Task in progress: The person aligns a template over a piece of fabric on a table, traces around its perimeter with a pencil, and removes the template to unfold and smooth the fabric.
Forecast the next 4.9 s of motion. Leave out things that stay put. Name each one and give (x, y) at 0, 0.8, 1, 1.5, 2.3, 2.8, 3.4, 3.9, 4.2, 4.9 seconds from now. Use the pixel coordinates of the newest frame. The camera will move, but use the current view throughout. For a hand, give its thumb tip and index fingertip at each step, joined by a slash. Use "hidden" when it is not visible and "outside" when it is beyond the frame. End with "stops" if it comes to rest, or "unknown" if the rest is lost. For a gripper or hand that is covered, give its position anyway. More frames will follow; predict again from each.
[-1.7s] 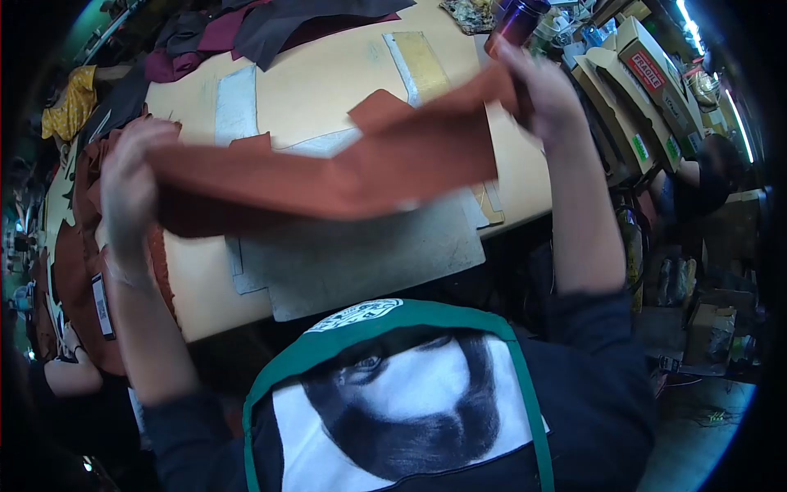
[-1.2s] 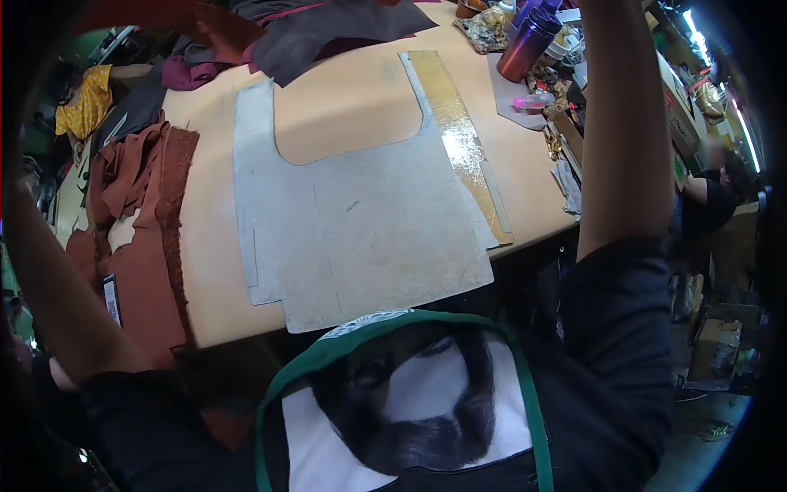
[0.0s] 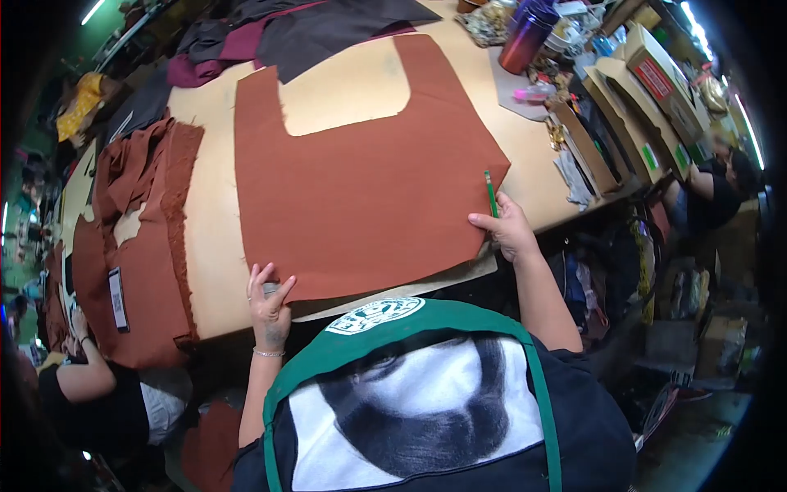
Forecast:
rust-brown U-shaped fabric piece: (363, 197) (366, 208) (368, 205) (366, 210) (365, 186) (358, 195) (373, 207) (403, 197) (404, 203) (397, 186)
grey template with yellow taped edge: (455, 276) (455, 276) (455, 276) (505, 203) (542, 111) (565, 90) (567, 131) (595, 154) (598, 146) (621, 162)
green pencil: (491, 194) (513, 176) (514, 175) (508, 155) (680, 140) (695, 178) (692, 269) (702, 305) (715, 300) (736, 315)
left hand: (281, 304)/(294, 282) (296, 236)/(276, 210) (295, 241)/(275, 214) (292, 248)/(271, 219) (287, 250)/(257, 223) (350, 232)/(337, 189) (392, 116)/(378, 94) (423, 95)/(418, 93) (432, 98)/(416, 91) (379, 45)/(344, 36)
right hand: (474, 213)/(479, 190) (508, 187)/(508, 187) (510, 189)/(505, 188) (493, 167)/(492, 170) (657, 131)/(652, 124) (680, 155)/(679, 147) (680, 241)/(673, 241) (694, 285)/(693, 274) (705, 282)/(706, 271) (729, 299)/(731, 282)

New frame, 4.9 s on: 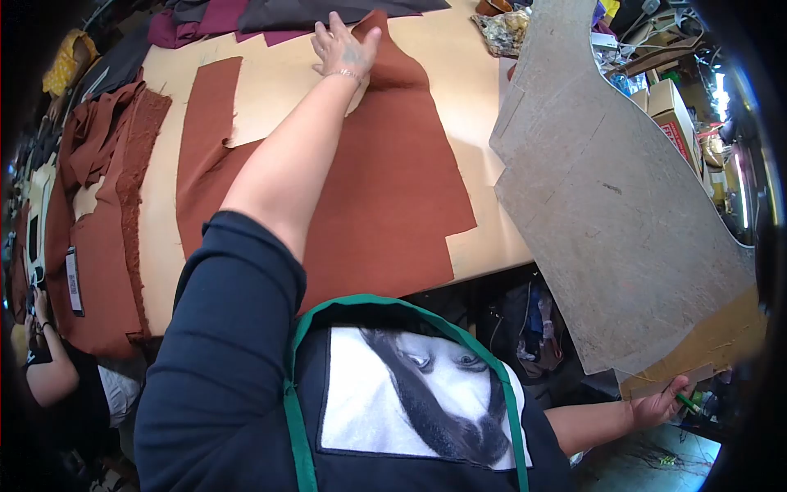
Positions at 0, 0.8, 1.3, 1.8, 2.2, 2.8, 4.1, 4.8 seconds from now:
rust-brown U-shaped fabric piece: (369, 197) (340, 210) (313, 180) (377, 198) (376, 187) (344, 285) stops
grey template with yellow taped edge: (615, 221) (595, 224) (608, 237) (604, 247) (601, 244) (530, 183) (319, 204) (321, 200)
green pencil: (687, 402) (677, 405) (674, 426) (676, 438) (680, 433) (683, 351) (467, 162) (454, 169)
left hand: (381, 35)/(343, 16) (329, 175)/(296, 135) (400, 198)/(391, 146) (428, 78)/(407, 59) (410, 77)/(393, 44) (247, 197)/(214, 169) (196, 219)/(184, 209) (209, 227)/(185, 198)
right hand: (685, 386)/(691, 369) (678, 390)/(685, 375) (674, 412)/(682, 394) (676, 422)/(683, 406) (680, 416)/(687, 399) (670, 339)/(672, 321) (456, 170)/(463, 161) (450, 180)/(457, 160)

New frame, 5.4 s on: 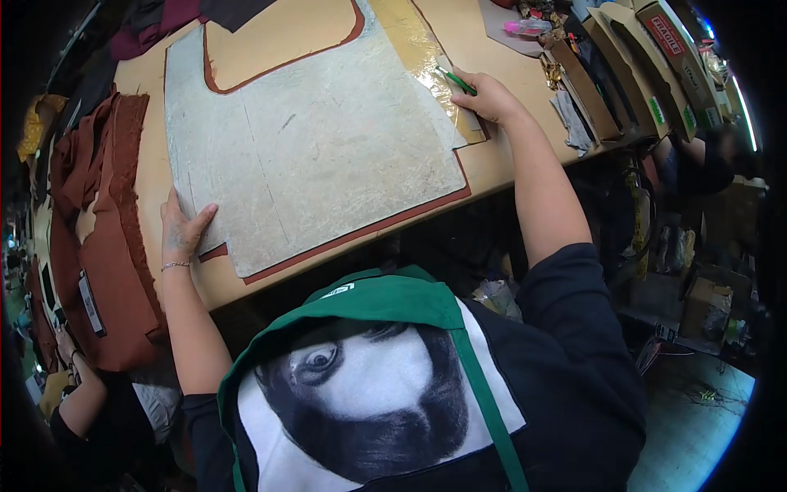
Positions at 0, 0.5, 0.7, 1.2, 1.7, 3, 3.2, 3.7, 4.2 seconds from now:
left hand: (215, 208)/(175, 183) (216, 207)/(178, 182) (216, 206)/(177, 182) (215, 207)/(179, 185) (201, 217)/(180, 193) (195, 236)/(180, 194) (195, 239)/(180, 194) (197, 234)/(180, 194) (211, 227)/(179, 188)

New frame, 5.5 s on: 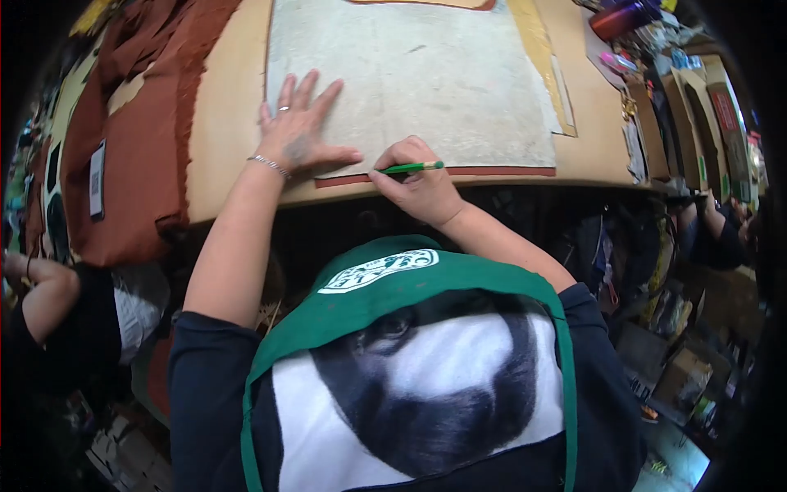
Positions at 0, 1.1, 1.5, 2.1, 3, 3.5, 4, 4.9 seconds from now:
green pencil: (409, 167) (369, 159) (374, 166) (595, 171) (420, 165) (622, 176) (556, 179) (367, 170)
left hand: (353, 160)/(336, 84) (333, 164)/(334, 88) (333, 161)/(334, 89) (334, 164)/(336, 90) (332, 163)/(335, 90) (330, 166)/(334, 88) (441, 146)/(452, 99) (332, 164)/(309, 91)
right hand: (382, 175)/(390, 171) (331, 175)/(345, 170) (338, 176)/(357, 171) (554, 159)/(560, 163) (394, 171)/(403, 166) (600, 169)/(601, 169) (530, 174)/(534, 173) (341, 180)/(350, 167)

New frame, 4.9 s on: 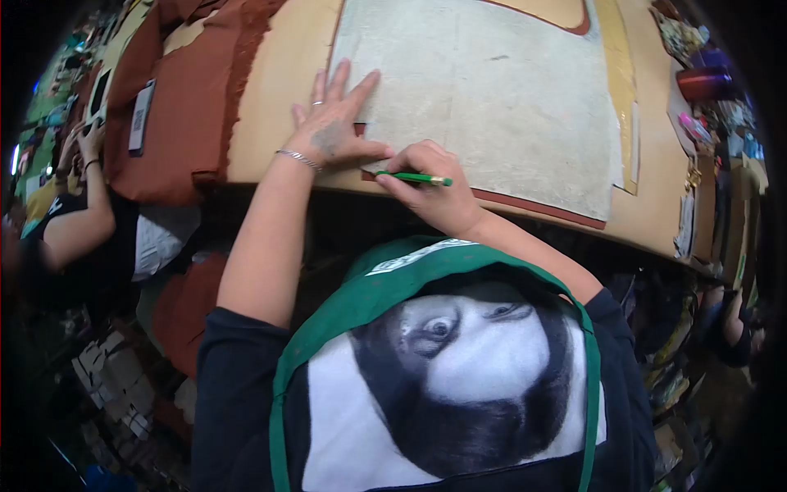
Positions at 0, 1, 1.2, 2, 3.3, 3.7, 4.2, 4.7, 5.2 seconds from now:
green pencil: (416, 177) (554, 153) (416, 115) (394, 109) (315, 56) (330, 34) outside outside (324, 58)
left hand: (382, 157)/(373, 76) (327, 103)/(309, 56) (329, 108)/(308, 59) unknown
right hand: (387, 181)/(399, 170) (518, 159)/(524, 150) (383, 127)/(391, 121) (357, 122)/(363, 117) (305, 94)/(323, 82) (315, 63)/(337, 54) outside outside (309, 92)/(324, 79)

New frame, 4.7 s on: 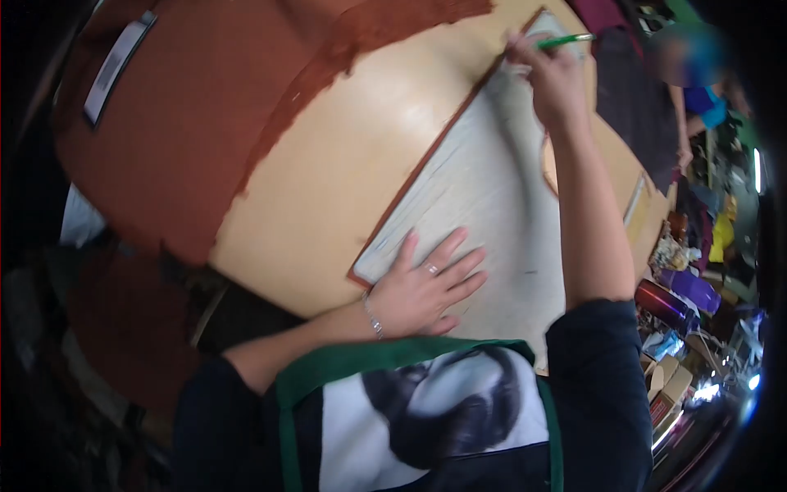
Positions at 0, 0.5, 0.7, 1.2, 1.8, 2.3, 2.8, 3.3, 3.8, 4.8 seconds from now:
green pencil: (556, 42) (403, 208) (399, 210) (575, 26) (494, 138) (406, 210) (401, 204) (582, 18) (609, 39) (609, 33)
left hand: (457, 320)/(481, 275) (448, 322)/(477, 269) (451, 322)/(477, 273) (460, 320)/(485, 275) (456, 322)/(480, 275) (448, 321)/(470, 265) (453, 321)/(470, 270) (457, 315)/(484, 271) (577, 124)/(583, 97) (564, 70)/(570, 50)
right hand: (506, 44)/(517, 52) (362, 238)/(386, 231) (361, 237)/(386, 229) (539, 19)/(547, 29) (464, 137)/(476, 143) (365, 237)/(385, 230) (364, 232)/(387, 224) (548, 8)/(560, 16) (592, 19)/(591, 29) (580, 18)/(586, 26)

